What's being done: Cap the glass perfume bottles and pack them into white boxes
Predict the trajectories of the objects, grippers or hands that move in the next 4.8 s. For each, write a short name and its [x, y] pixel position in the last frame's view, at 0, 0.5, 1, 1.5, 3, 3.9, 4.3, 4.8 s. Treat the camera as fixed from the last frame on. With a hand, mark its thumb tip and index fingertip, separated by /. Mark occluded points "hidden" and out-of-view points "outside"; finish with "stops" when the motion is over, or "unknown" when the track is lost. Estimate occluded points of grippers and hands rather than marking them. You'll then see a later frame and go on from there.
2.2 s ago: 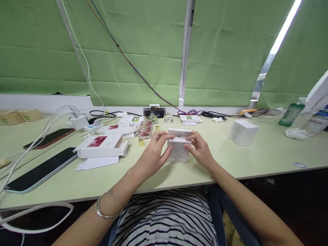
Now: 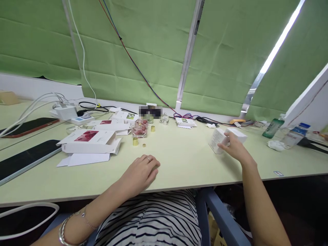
white box with green flower picture: [186, 122] [186, 122] [186, 122] [186, 122] [186, 122] [173, 158] [171, 162] [168, 162]
left hand: [156, 169]/[159, 169] [156, 170]/[159, 170] [156, 169]/[159, 170] [156, 169]/[158, 170] [157, 174]/[157, 172] [160, 174]/[161, 156] [161, 174]/[159, 154] [160, 170]/[157, 151]
right hand: [220, 142]/[224, 135] [223, 139]/[229, 134] [225, 139]/[230, 134] [187, 137]/[189, 133] [170, 121]/[170, 118] [173, 165]/[165, 155] [185, 167]/[179, 146] [184, 169]/[178, 150]

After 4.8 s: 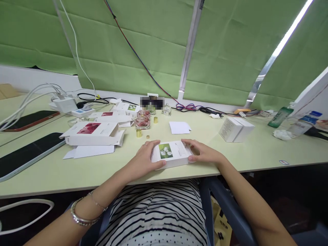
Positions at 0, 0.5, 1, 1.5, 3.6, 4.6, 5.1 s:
white box with green flower picture: [171, 152] [172, 153] [173, 154] [173, 153] [209, 125] stops
plain white cardboard insert: [180, 128] [180, 128] [180, 128] [180, 128] [180, 128] [169, 150] [171, 156]
left hand: [165, 160]/[160, 142] [165, 161]/[163, 144] [165, 163]/[164, 145] [165, 162]/[164, 144] [162, 153]/[162, 144] [164, 160]/[161, 142] [169, 173]/[165, 148]
right hand: [189, 159]/[182, 141] [193, 167]/[184, 139] [192, 162]/[185, 144] [191, 163]/[188, 149] [206, 127]/[213, 124] [180, 155]/[173, 151] [180, 163]/[175, 145]

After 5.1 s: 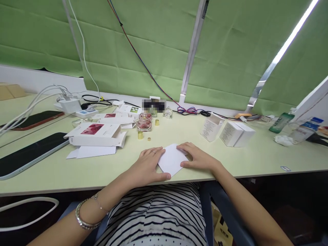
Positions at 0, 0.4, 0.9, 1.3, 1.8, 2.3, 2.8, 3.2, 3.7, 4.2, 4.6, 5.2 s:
plain white cardboard insert: [172, 159] [173, 162] [174, 160] [175, 159] [175, 160] [171, 148] [161, 156] [165, 157] [171, 154] [171, 156] [177, 153] [176, 155]
left hand: [170, 176]/[166, 151] [167, 184]/[169, 152] [166, 175]/[169, 150] [167, 174]/[169, 148] [168, 175]/[167, 145] [168, 169]/[157, 136] [174, 179]/[170, 144] [171, 179]/[169, 148] [174, 179]/[170, 147] [163, 161]/[167, 148] [161, 159]/[164, 147] [163, 162]/[166, 155]
right hand: [181, 166]/[176, 148] [183, 171]/[176, 146] [184, 174]/[177, 147] [186, 172]/[179, 148] [186, 173]/[179, 149] [185, 168]/[178, 142] [170, 184]/[168, 149] [169, 186]/[168, 151] [170, 180]/[171, 146] [176, 169]/[175, 144] [185, 151]/[183, 145] [185, 164]/[181, 147]

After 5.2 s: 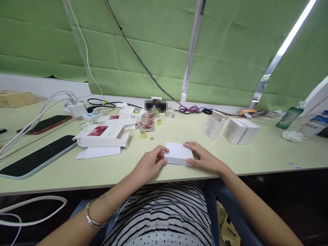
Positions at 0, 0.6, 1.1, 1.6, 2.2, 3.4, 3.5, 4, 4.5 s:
white box with green flower picture: [214, 126] [214, 126] [214, 126] [214, 126] [214, 126] [170, 142] stops
plain white cardboard insert: [178, 154] [180, 155] [179, 154] [174, 144] [161, 151] [147, 145] [145, 144] [151, 144] [151, 143]
left hand: [165, 160]/[168, 154] [166, 164]/[169, 158] [166, 162]/[168, 152] [172, 164]/[165, 140] [173, 173]/[174, 153] [164, 157]/[159, 147] [163, 153]/[158, 147] [166, 156]/[162, 145] [166, 155]/[162, 142]
right hand: [187, 162]/[183, 145] [189, 168]/[183, 146] [190, 167]/[184, 147] [184, 164]/[181, 141] [171, 176]/[171, 149] [179, 151]/[174, 144] [179, 152]/[174, 145] [176, 153]/[173, 150] [177, 151]/[173, 146]

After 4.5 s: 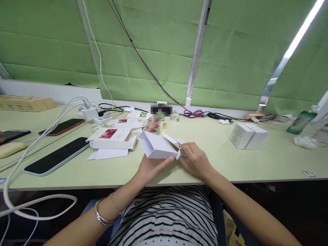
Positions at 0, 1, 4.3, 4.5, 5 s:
white box with green flower picture: [177, 146] [176, 147] [234, 134] stops
clear glass perfume bottle: [175, 116] [175, 116] [177, 120] [177, 123] [176, 138]
left hand: [172, 157]/[169, 145] [172, 156]/[167, 143] [177, 171]/[178, 153] [177, 170]/[177, 152] [174, 164]/[172, 146]
right hand: [183, 154]/[179, 149] [181, 157]/[176, 152] [179, 119]/[180, 116] [181, 122]/[181, 119] [182, 137]/[180, 133]

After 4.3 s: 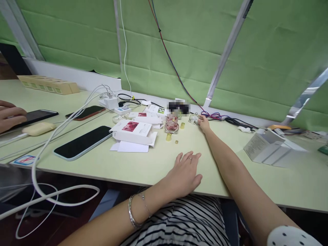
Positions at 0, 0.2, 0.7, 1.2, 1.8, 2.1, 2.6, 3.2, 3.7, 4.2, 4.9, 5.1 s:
clear glass perfume bottle: [194, 119] [195, 122] [198, 140] [200, 146] [202, 146] [204, 147] stops
left hand: [200, 176]/[201, 156] [200, 174]/[200, 155] [197, 167]/[194, 147] [197, 167]/[198, 147] [197, 169]/[200, 152] stops
right hand: [197, 119]/[197, 115] [200, 122]/[200, 119] [204, 139]/[202, 134] [198, 155]/[201, 145] [211, 137]/[213, 137] [209, 137]/[209, 135] [209, 138]/[205, 138] stops

